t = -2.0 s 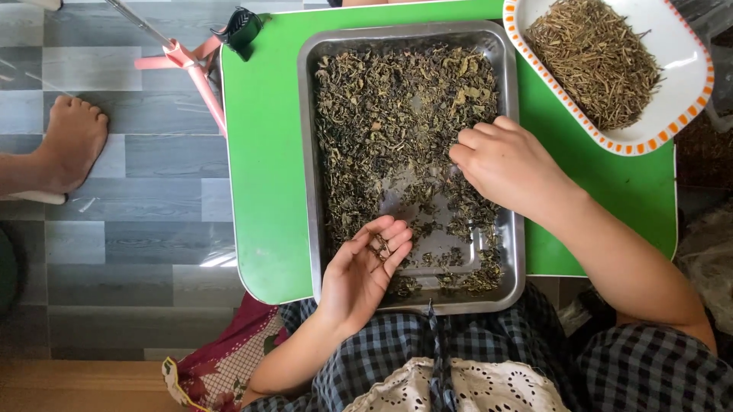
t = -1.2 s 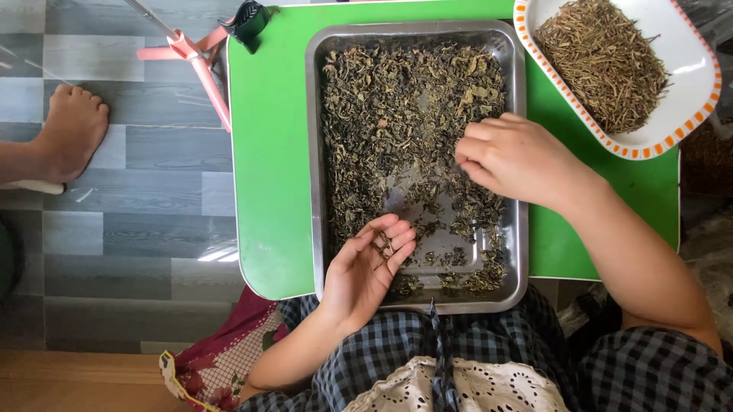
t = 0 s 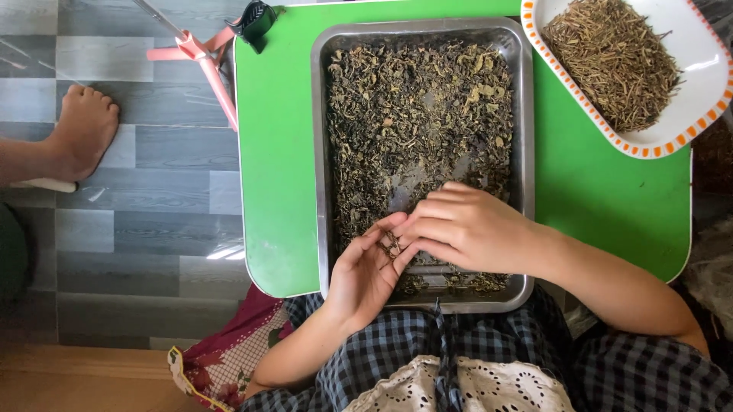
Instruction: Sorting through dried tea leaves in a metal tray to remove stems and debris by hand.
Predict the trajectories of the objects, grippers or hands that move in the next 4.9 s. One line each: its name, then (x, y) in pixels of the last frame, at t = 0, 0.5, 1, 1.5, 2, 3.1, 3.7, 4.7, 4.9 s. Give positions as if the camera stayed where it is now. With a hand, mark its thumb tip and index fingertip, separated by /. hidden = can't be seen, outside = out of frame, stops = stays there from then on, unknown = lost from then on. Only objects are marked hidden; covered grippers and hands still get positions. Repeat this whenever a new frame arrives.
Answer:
right hand: (414, 242)/(409, 241) (446, 189)/(438, 186) (454, 174)/(440, 181) (442, 171)/(442, 173) (433, 176)/(430, 178) (435, 162)/(442, 160) (438, 170)/(426, 175) (426, 178)/(423, 166) (425, 173)/(425, 166)

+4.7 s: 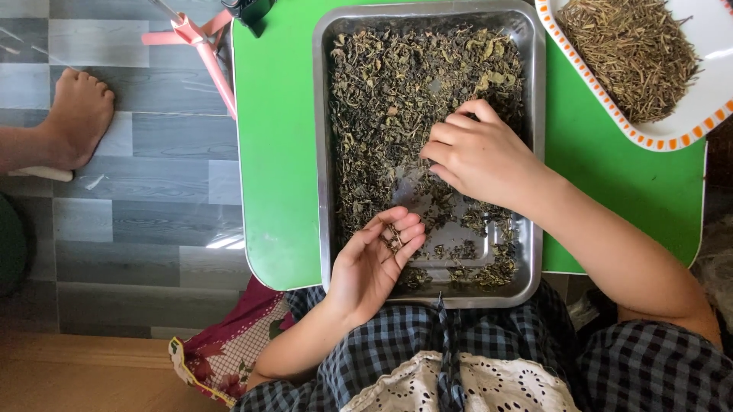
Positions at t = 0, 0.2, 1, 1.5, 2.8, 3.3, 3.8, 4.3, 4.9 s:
right hand: (432, 168)/(429, 156) (431, 164)/(431, 156) (433, 163)/(436, 162) (431, 174)/(431, 172) (469, 186)/(454, 179) (465, 196)/(443, 197) (453, 167)/(451, 162) (458, 167)/(449, 169) (460, 171)/(456, 169)

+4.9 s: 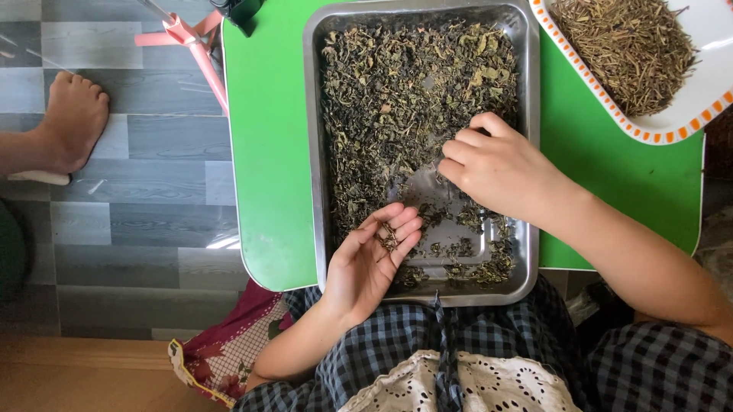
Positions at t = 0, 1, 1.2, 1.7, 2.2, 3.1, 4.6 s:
small bunch of brown tea stems: (387, 237) (388, 237) (386, 238) (388, 238) (387, 236) (391, 237) (402, 247)
left hand: (372, 227)/(401, 205) (373, 227)/(399, 207) (373, 227)/(399, 206) (372, 226)/(403, 200) (371, 226)/(401, 197) (375, 229)/(406, 202) (391, 238)/(422, 216)
right hand: (454, 169)/(451, 167) (444, 172)/(441, 172) (444, 174)/(450, 175) (422, 217)/(426, 210) (440, 187)/(440, 181) (414, 183)/(412, 180) (385, 178)/(396, 178)

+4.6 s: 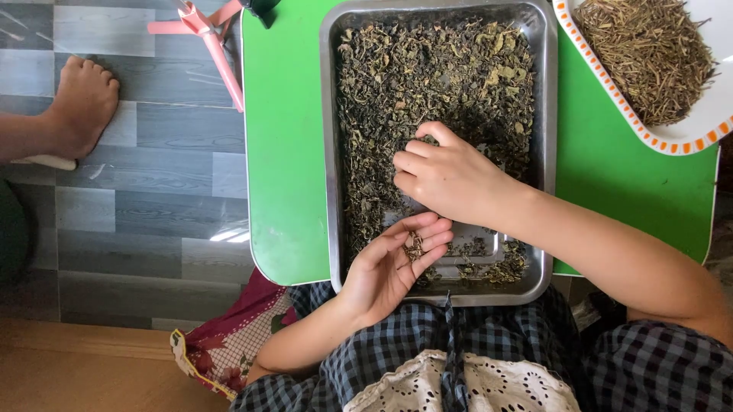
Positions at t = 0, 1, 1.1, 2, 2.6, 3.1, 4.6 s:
small bunch of brown tea stems: (413, 246) (411, 244) (411, 245) (414, 245) (398, 234) (402, 233) (413, 240)
left hand: (403, 236)/(435, 216) (402, 233)/(431, 215) (401, 235)/(431, 216) (404, 236)/(434, 218) (384, 223)/(411, 202) (385, 225)/(412, 209) (400, 227)/(433, 210)
right hand: (399, 176)/(410, 177) (419, 196)/(422, 193) (432, 151)/(433, 149) (417, 173)/(416, 176) (428, 191)/(435, 192) (496, 201)/(475, 199) (455, 221)/(455, 222)

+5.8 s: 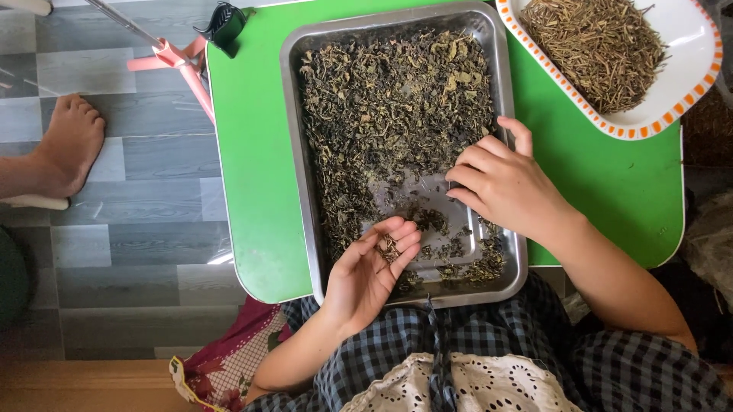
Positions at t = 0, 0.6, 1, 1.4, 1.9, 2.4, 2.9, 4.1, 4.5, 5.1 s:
small bunch of brown tea stems: (386, 247) (387, 248) (385, 243) (392, 249) (388, 246) (391, 247) (391, 247) (391, 247) (391, 248) (438, 255)
left hand: (374, 239)/(401, 220) (374, 239)/(399, 220) (373, 236)/(398, 215) (377, 238)/(406, 216) (374, 236)/(403, 216) (376, 236)/(406, 215) (376, 238)/(405, 216) (376, 239)/(402, 217) (377, 239)/(403, 219) (435, 245)/(456, 234)
right hand: (449, 190)/(455, 179) (445, 189)/(450, 181) (429, 218)/(438, 214) (439, 189)/(441, 184) (444, 192)/(437, 194) (427, 238)/(431, 239) (436, 171)/(425, 156) (406, 183)/(398, 180) (379, 184)/(381, 183) (465, 214)/(449, 200)

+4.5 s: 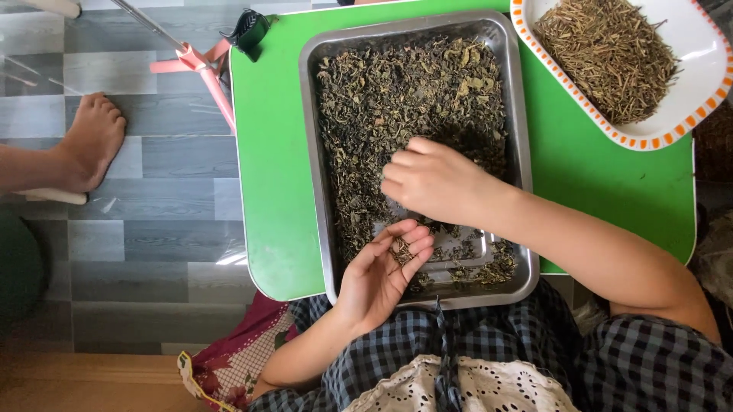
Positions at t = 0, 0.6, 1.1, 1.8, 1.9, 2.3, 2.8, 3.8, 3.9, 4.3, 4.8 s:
small bunch of brown tea stems: (401, 251) (447, 258) (477, 269) (388, 255) (393, 256) (398, 256) (398, 258) (399, 258) (398, 259) (403, 263) (401, 257)
left hand: (388, 241)/(414, 222) (445, 249)/(466, 239) (476, 255)/(499, 251) (376, 243)/(398, 234) (380, 244)/(402, 234) (386, 244)/(408, 235) (387, 246)/(408, 237) (388, 245)/(409, 236) (388, 246)/(411, 234) (389, 249)/(426, 229) (387, 245)/(418, 229)
right hand: (391, 187)/(393, 187) (476, 220)/(459, 205) (511, 272)/(489, 259) (506, 214)/(494, 214) (493, 213)/(474, 209) (488, 198)/(489, 200) (485, 190)/(452, 173) (464, 207)/(467, 206) (453, 234)/(457, 234) (448, 259)/(438, 255) (503, 235)/(501, 220)

